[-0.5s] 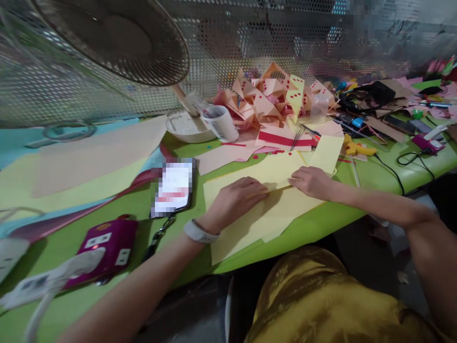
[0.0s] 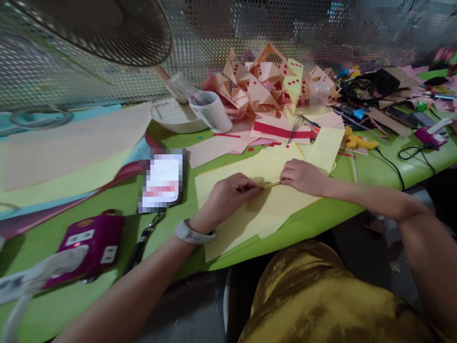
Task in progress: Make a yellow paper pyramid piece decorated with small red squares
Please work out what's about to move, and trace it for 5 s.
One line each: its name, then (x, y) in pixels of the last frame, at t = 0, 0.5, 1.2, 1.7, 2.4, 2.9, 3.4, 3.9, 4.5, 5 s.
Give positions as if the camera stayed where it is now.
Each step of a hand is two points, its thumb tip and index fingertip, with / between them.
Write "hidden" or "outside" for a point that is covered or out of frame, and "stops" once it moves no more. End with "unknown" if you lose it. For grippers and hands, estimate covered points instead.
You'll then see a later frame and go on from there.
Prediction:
yellow triangular paper piece: (264, 170) (259, 167) (256, 170) (255, 169) (260, 166) stops
left hand: (261, 187)/(259, 190) (255, 185)/(251, 189) (225, 193)/(219, 198) (204, 180)/(196, 186) (270, 204)/(266, 173) (270, 205)/(270, 176) stops
right hand: (280, 182)/(282, 183) (274, 180)/(277, 182) (275, 177)/(280, 176) (276, 177)/(280, 177) (276, 177)/(279, 178) (292, 172)/(299, 172) (273, 201)/(264, 178) (273, 205)/(265, 178) stops

